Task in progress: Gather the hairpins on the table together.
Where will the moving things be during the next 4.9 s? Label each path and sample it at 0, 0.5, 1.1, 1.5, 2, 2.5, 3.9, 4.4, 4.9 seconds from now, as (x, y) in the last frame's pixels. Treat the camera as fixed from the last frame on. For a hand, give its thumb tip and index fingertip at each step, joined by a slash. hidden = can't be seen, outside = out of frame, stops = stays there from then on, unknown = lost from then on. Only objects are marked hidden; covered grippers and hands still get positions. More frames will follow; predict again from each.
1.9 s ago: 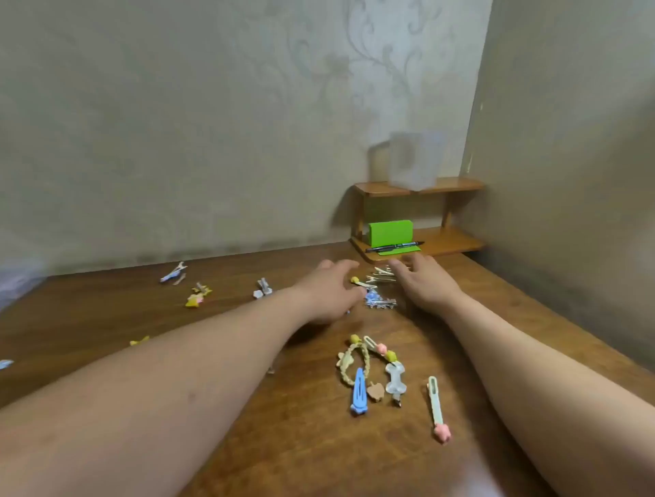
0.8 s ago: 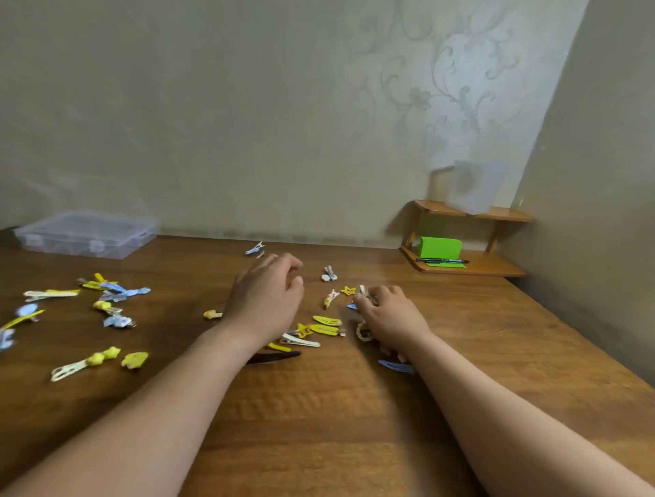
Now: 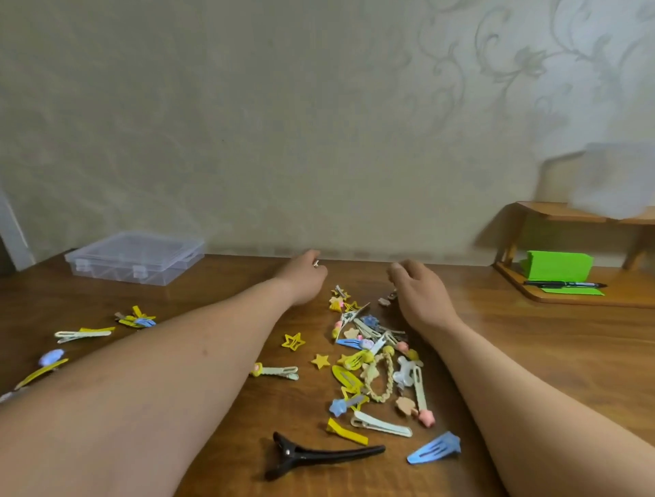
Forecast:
bunch of colorful hairpins: (368, 357) (365, 358) (360, 416) (334, 407) (337, 409) (136, 360) (313, 391) (319, 399) (318, 360)
long black hair clip: (320, 456) (320, 456) (322, 474) (321, 490) (318, 488) (318, 488) (318, 488) (325, 495) (320, 486)
left hand: (323, 265)/(320, 254) (350, 304)/(367, 302) (317, 333)/(338, 323) (244, 344)/(266, 337) (78, 290)/(101, 291) (104, 300)/(138, 303) (168, 360)/(204, 354) (258, 398)/(261, 365) (261, 343)/(255, 334)
right hand: (397, 265)/(392, 280) (386, 294)/(376, 285) (413, 337)/(394, 338) (371, 321)/(367, 336) (269, 296)/(272, 308) (142, 327)/(135, 337) (371, 345)/(364, 345) (370, 340)/(357, 333) (357, 338)/(371, 321)

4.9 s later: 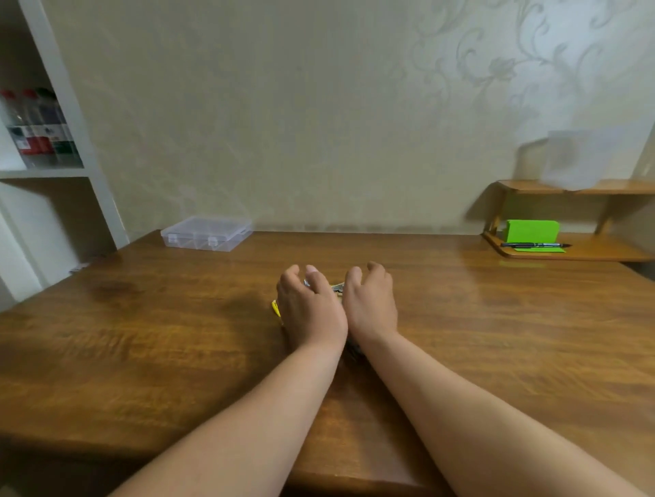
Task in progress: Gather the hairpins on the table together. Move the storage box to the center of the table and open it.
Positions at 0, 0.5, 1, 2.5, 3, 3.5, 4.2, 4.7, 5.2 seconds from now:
clear plastic storage box: (207, 233) (207, 233) (207, 233) (344, 260) (347, 260) (348, 261) (356, 260) (354, 260) (349, 258)
bunch of colorful hairpins: (339, 294) (337, 305) (334, 317) stops
large yellow star hairpin: (306, 360) (314, 352) (322, 345) stops
left hand: (304, 269)/(299, 270) (284, 262)/(289, 264) (215, 240)/(204, 236) (307, 248)/(303, 253) (311, 251)/(301, 252) (313, 258)/(303, 244) (315, 258)/(308, 257) (314, 256)/(309, 253) (301, 246)/(300, 243)
right hand: (362, 270)/(373, 264) (356, 274)/(368, 266) (270, 237)/(283, 235) (377, 261)/(383, 252) (376, 253)/(392, 267) (379, 250)/(397, 232) (377, 231)/(384, 242) (388, 226)/(388, 237) (412, 244)/(411, 249)

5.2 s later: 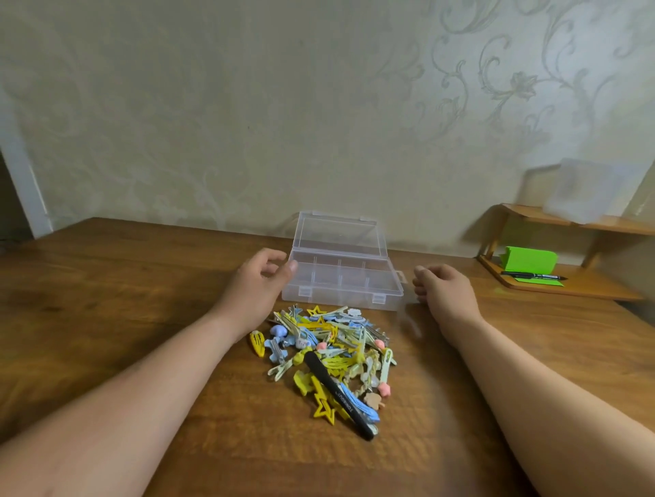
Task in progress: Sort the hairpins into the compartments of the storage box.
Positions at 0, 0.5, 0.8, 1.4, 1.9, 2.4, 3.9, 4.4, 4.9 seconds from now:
small gray hairpin: (379, 336) (379, 336) (379, 336) (374, 335) (375, 330) (381, 320) (292, 291) stops
left hand: (292, 261)/(287, 256) (265, 259)/(269, 271) (263, 268)/(268, 278) (272, 268)/(276, 288) (275, 269)/(278, 289) (264, 260)/(270, 279) (257, 254)/(263, 275) (261, 259)/(266, 276) (262, 262)/(266, 278)
right hand: (419, 267)/(416, 273) (402, 287)/(403, 302) (388, 303)/(389, 320) (371, 327)/(379, 332) (381, 328)/(379, 324) (380, 314)/(386, 319) (314, 258)/(316, 263) (373, 321)/(373, 327) (372, 331)/(375, 339)

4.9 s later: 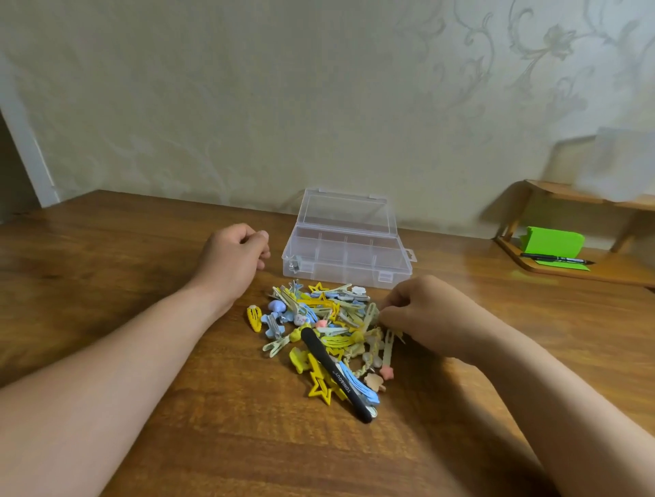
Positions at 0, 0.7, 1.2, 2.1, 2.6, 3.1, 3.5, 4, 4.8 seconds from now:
cream hairpin with pink ornament: (380, 319) (387, 318) (394, 239) (310, 256) (304, 257) (308, 260) stops
right hand: (376, 310)/(379, 318) (390, 316)/(390, 317) (394, 250)/(393, 251) (309, 258)/(317, 256) (300, 251)/(314, 257) (312, 261)/(320, 265) (342, 217)/(338, 226) (343, 308)/(342, 311) (361, 333)/(358, 324)

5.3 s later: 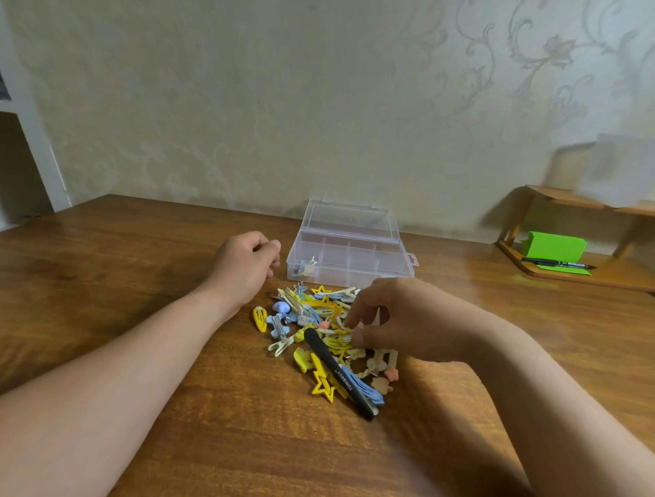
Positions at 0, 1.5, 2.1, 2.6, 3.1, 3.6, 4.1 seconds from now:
cream hairpin with yellow ornament: (348, 334) (338, 250) (330, 266) stops
small yellow star hairpin: hidden hidden hidden hidden (336, 314) (340, 248) (339, 267)
right hand: (352, 335)/(347, 326) (349, 244)/(336, 245) (330, 245)/(325, 254) (355, 308)/(343, 301) (343, 313)/(338, 312) (347, 246)/(346, 248) (345, 259)/(341, 263)

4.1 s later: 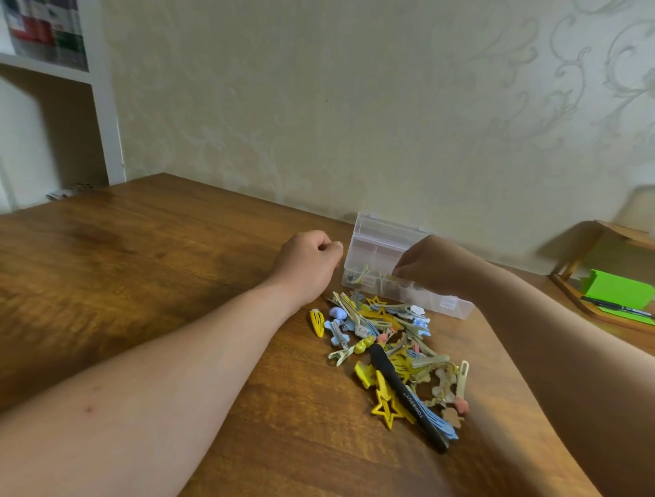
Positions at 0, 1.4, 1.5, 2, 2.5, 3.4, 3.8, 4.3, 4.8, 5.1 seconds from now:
small yellow hairpin: hidden hidden hidden (406, 337) (408, 340) (410, 260) (393, 278) (396, 286) stops
right hand: (401, 272)/(395, 275) (397, 343)/(396, 343) (401, 340)/(400, 342) (412, 334)/(411, 336) (414, 340)/(416, 342) (412, 253)/(424, 265) (393, 273)/(407, 280) (403, 249)/(413, 270) (437, 341)/(441, 345) (437, 357)/(443, 358)

